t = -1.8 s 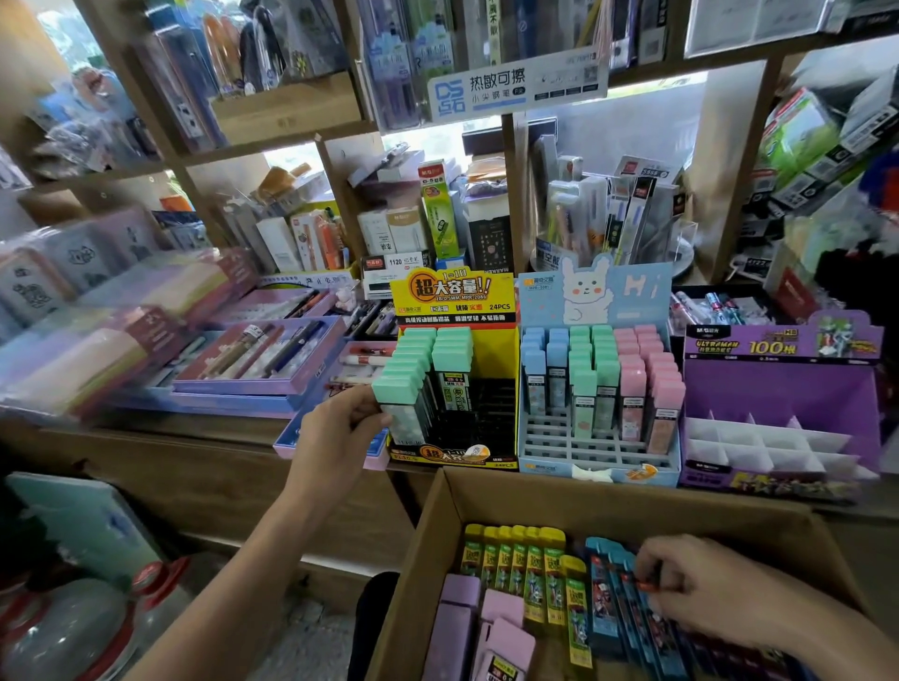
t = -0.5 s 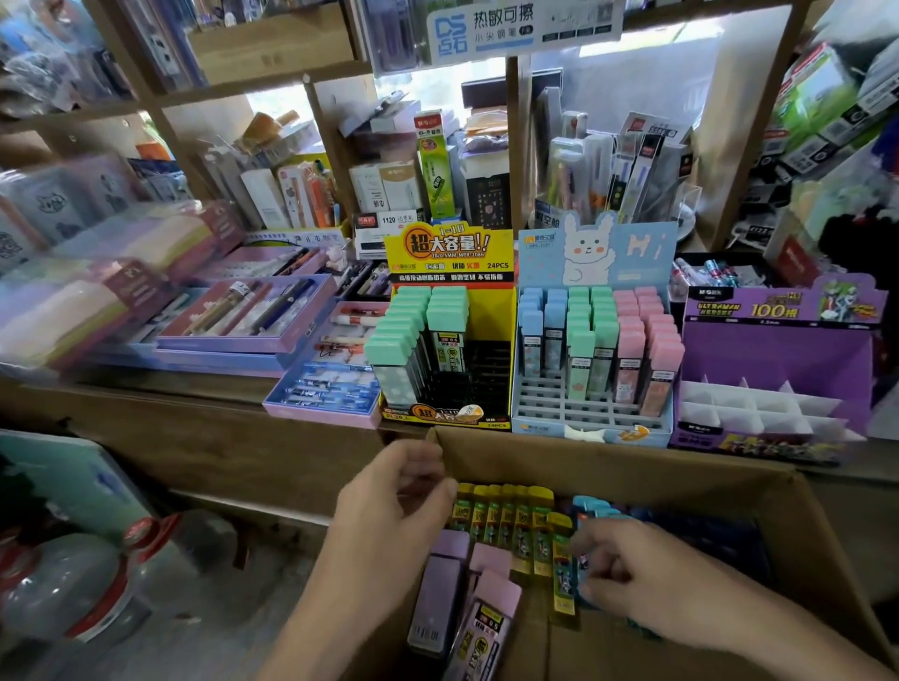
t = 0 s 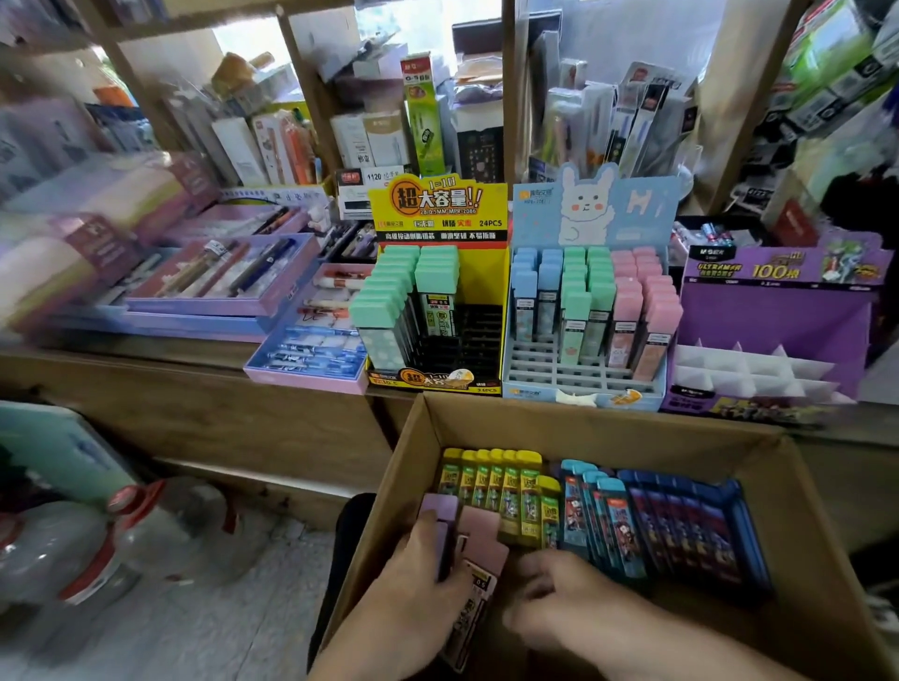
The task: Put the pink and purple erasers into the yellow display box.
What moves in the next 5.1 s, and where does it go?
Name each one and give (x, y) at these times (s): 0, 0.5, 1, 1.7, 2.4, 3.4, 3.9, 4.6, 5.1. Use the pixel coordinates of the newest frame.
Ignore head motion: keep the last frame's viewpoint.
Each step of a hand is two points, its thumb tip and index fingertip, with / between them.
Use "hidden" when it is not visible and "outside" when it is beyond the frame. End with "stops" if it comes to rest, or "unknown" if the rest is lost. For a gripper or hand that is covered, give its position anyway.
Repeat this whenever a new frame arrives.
pink eraser case: (472, 601) (483, 606) (504, 613) (515, 634) (515, 567) (423, 417) (417, 325) (369, 290) (373, 296)
pink eraser case: (478, 527) (491, 529) (493, 531) (508, 541) (512, 474) (447, 459) (428, 426) (421, 426) (419, 425)
purple eraser case: (437, 548) (451, 559) (451, 575) (465, 609) (467, 555) (393, 493) (379, 461) (370, 462) (368, 459)
purple eraser case: (440, 508) (460, 524) (453, 521) (471, 542) (462, 483) (382, 430) (364, 405) (355, 410) (353, 408)
left hand: (469, 550)/(436, 487) (464, 571)/(495, 527) (462, 558)/(472, 526) (464, 605)/(485, 577) (506, 548)/(498, 506) (455, 512)/(455, 475) (427, 463)/(430, 436) (420, 465)/(422, 438) (420, 466)/(421, 442)
right hand: (500, 630)/(509, 579) (494, 627)/(482, 586) (495, 630)/(492, 587) (505, 647)/(473, 592) (514, 570)/(491, 520) (516, 416)/(511, 389) (509, 308)/(501, 301) (451, 270)/(441, 263) (448, 272)/(436, 265)

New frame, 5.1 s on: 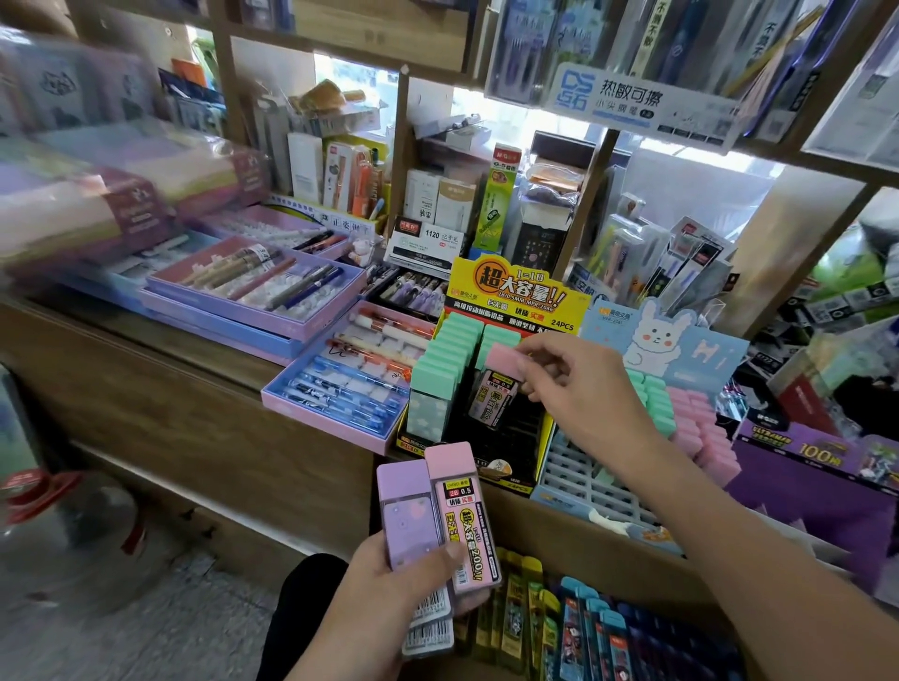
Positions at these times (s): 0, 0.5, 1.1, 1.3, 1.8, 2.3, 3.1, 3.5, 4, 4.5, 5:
pink eraser case: (464, 517) (463, 518) (464, 516) (465, 515) (473, 518) (508, 419) (485, 396) (480, 404) stops
purple eraser case: (414, 548) (415, 547) (418, 546) (418, 547) (424, 548) (420, 541) (423, 548) (425, 547) (437, 552) (448, 558) (523, 464)
purple eraser case: (403, 482) (404, 481) (406, 480) (407, 479) (414, 481) (428, 632) (428, 637) (427, 638) (406, 545) (413, 550) (424, 568)
left hand: (472, 571)/(463, 537) (469, 565)/(462, 534) (474, 572)/(469, 538) (474, 562)/(469, 533) (476, 559)/(478, 527) (441, 521)/(469, 537) (449, 530)/(469, 536) (450, 532)/(465, 533) (460, 552)/(467, 529) (477, 565)/(482, 530) (440, 526)/(464, 529)
right hand: (522, 363)/(512, 353) (515, 363)/(503, 347) (513, 371)/(500, 357) (509, 387)/(499, 376) (468, 462)/(465, 437) (528, 390)/(526, 377) (510, 382)/(505, 374) (510, 382)/(498, 380) (515, 388)/(504, 379) (459, 487)/(455, 464) (545, 417)/(545, 408)

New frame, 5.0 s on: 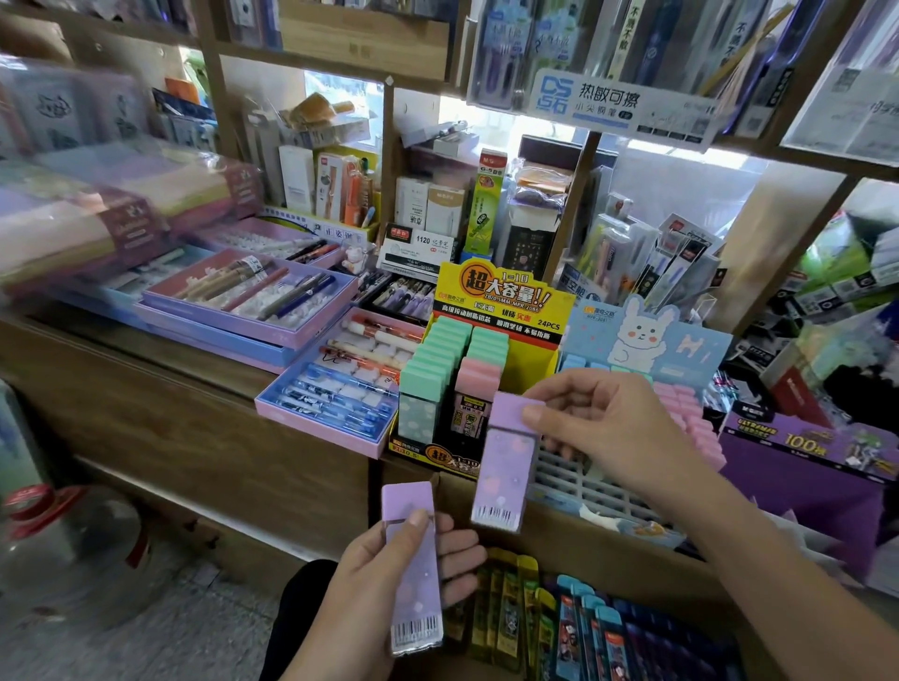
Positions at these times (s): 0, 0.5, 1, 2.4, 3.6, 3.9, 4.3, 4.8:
purple eraser case: (507, 462) (529, 368) (522, 378) (550, 358) stops
purple eraser case: (413, 567) (412, 567) (413, 567) (417, 562) (535, 353) (531, 364) (527, 372) (529, 377)
left hand: (427, 525)/(454, 528) (425, 529)/(454, 533) (427, 527)/(453, 530) (434, 527)/(444, 500) (544, 340)/(547, 332) (537, 356)/(545, 352) (531, 351)/(535, 348) (530, 359)/(542, 352)
right hand: (529, 415)/(528, 406) (552, 353)/(552, 352) (539, 363)/(539, 352) (601, 477)/(597, 471) outside/(643, 670) (638, 672)/(643, 665) stops

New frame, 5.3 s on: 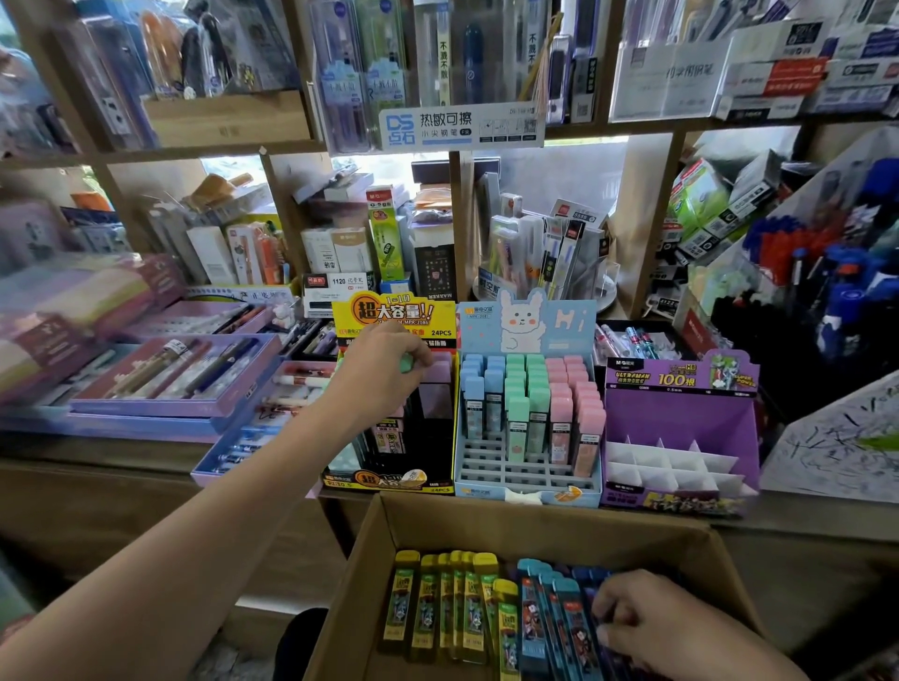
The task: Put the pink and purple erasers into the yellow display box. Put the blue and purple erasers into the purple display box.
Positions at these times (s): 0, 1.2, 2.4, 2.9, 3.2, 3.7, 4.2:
blue eraser case: (577, 632) (573, 630) (544, 642) (542, 597) (544, 590) (655, 473) (639, 412)
blue eraser case: (559, 623) (556, 628) (537, 636) (530, 591) (532, 582) (508, 573) (510, 580)
blue eraser case: (546, 618) (542, 620) (530, 631) (515, 581) (518, 571) (489, 566) (490, 572)
blue eraser case: (531, 614) (530, 613) (524, 627) (504, 582) (504, 574) (477, 567) (478, 572)
left hand: (423, 366)/(429, 366) (544, 657)/(533, 610) (551, 614)/(537, 607) (548, 592)/(528, 564) (543, 592)/(533, 565) (511, 576)/(508, 550) (515, 585)/(508, 554)
right hand: (588, 633)/(592, 621) (577, 648)/(562, 592) (547, 631)/(555, 597) (539, 597)/(538, 583) (546, 599)/(545, 569) (665, 481)/(666, 465) (651, 417)/(650, 411)

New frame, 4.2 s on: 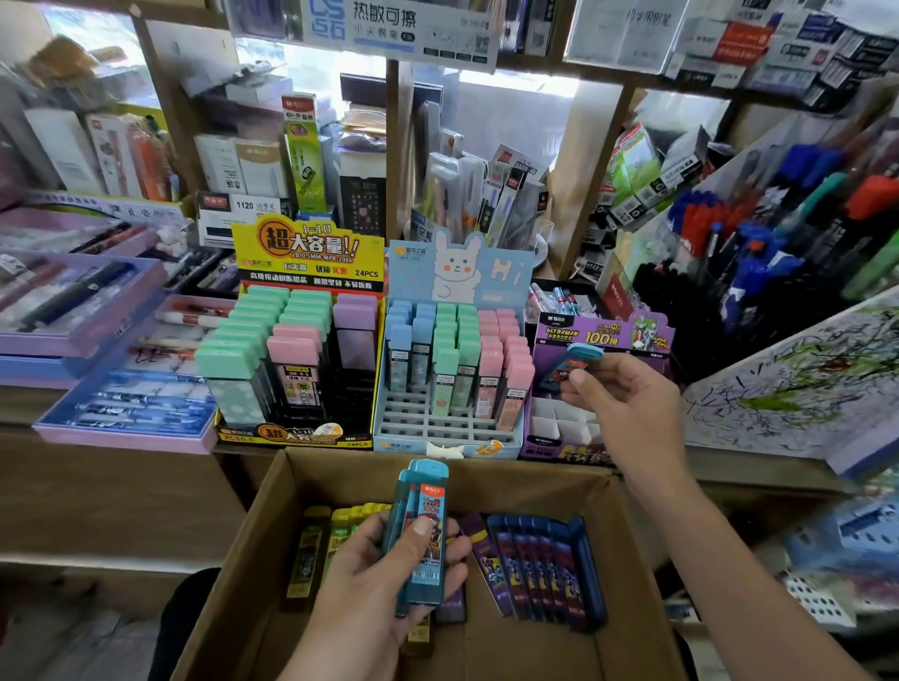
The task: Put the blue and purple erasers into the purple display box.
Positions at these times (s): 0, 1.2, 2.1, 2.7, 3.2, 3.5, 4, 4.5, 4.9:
blue eraser case: (569, 368) (547, 374) (556, 371) stops
blue eraser case: (427, 534) (428, 536) (446, 530) (497, 495) (590, 382) (569, 377) (549, 382) (557, 385) (557, 385)
blue eraser case: (407, 527) (413, 523) (423, 522) (434, 523) (428, 523) (424, 523) (427, 525) (433, 525) (443, 525)
blue eraser case: (395, 527) (401, 528) (409, 531) (411, 534) (403, 534) (398, 537) (401, 539) (405, 539) (410, 538)
left hand: (433, 540)/(427, 508) (440, 537)/(436, 513) (437, 543)/(438, 521) (436, 537)/(441, 521) (429, 532)/(427, 514) (424, 539)/(421, 519) (429, 537)/(424, 519) (433, 534)/(429, 513) (447, 544)/(444, 511)
right hand: (575, 374)/(577, 368) (551, 376)/(559, 407) (474, 492)/(468, 501) (499, 491)/(497, 490) (592, 388)/(590, 387) (569, 383)/(567, 382) (552, 379)/(563, 412) (565, 392)/(566, 402) (464, 499)/(458, 515)

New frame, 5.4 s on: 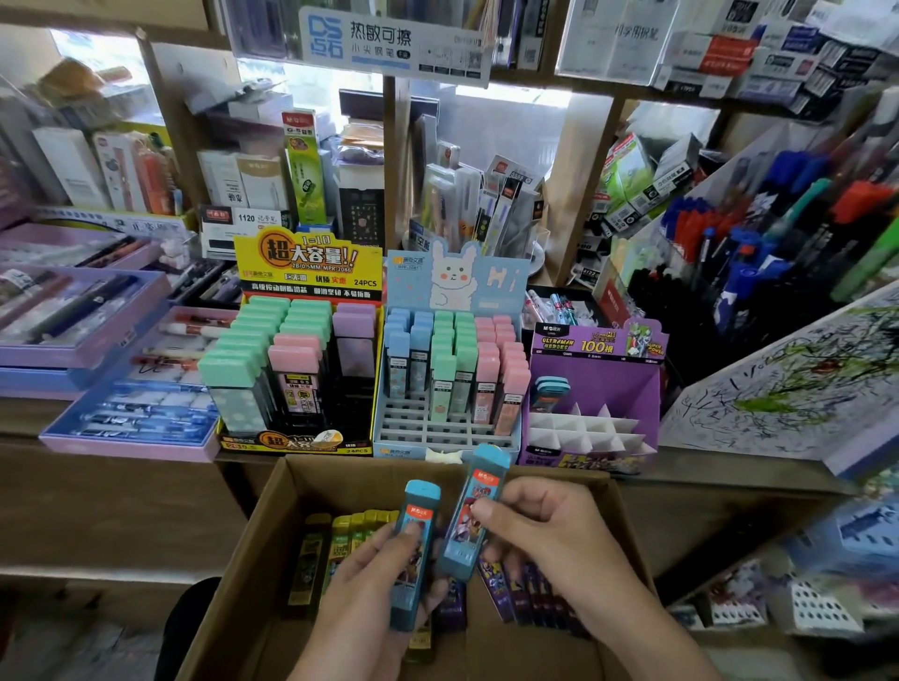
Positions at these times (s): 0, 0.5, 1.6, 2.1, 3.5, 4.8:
blue eraser case: (473, 511) (587, 383) (547, 393) (550, 382) stops
blue eraser case: (412, 555) (414, 556) (421, 556) (428, 529) (541, 403) (543, 401)
left hand: (425, 533)/(429, 528) (424, 538)/(447, 530) (431, 544)/(439, 523) (435, 515)/(441, 494) (552, 397)/(553, 373) (553, 371)/(545, 378)
right hand: (476, 506)/(473, 514) (586, 393)/(583, 395) (549, 402)/(561, 406) (528, 502)/(529, 506) (515, 568)/(515, 537) (512, 570)/(515, 547)

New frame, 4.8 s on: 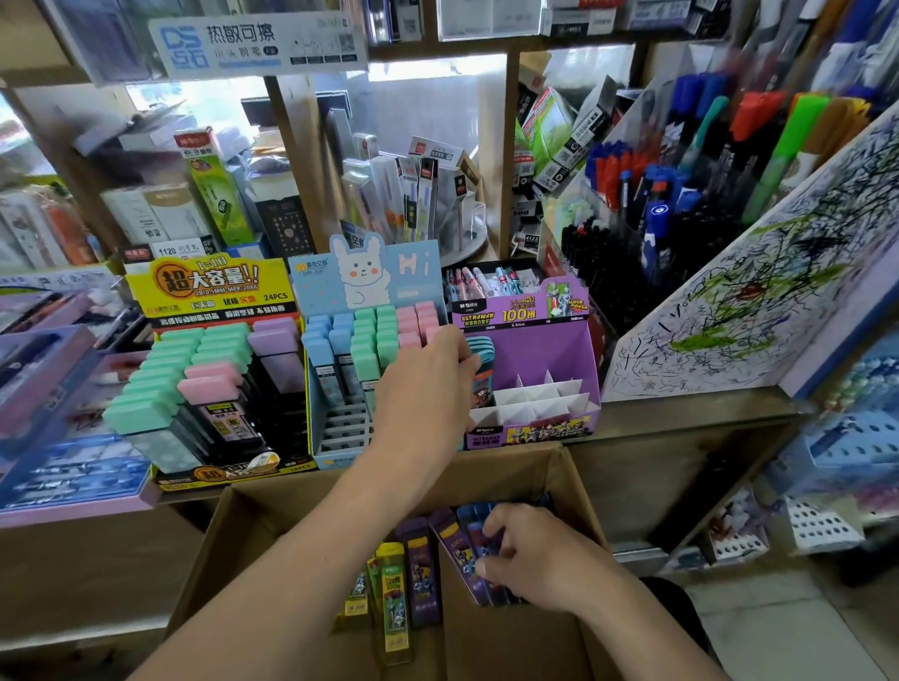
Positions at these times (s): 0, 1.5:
left hand: (473, 350)/(467, 359) (468, 609)/(461, 564)
right hand: (471, 557)/(475, 532) (519, 546)/(503, 517)

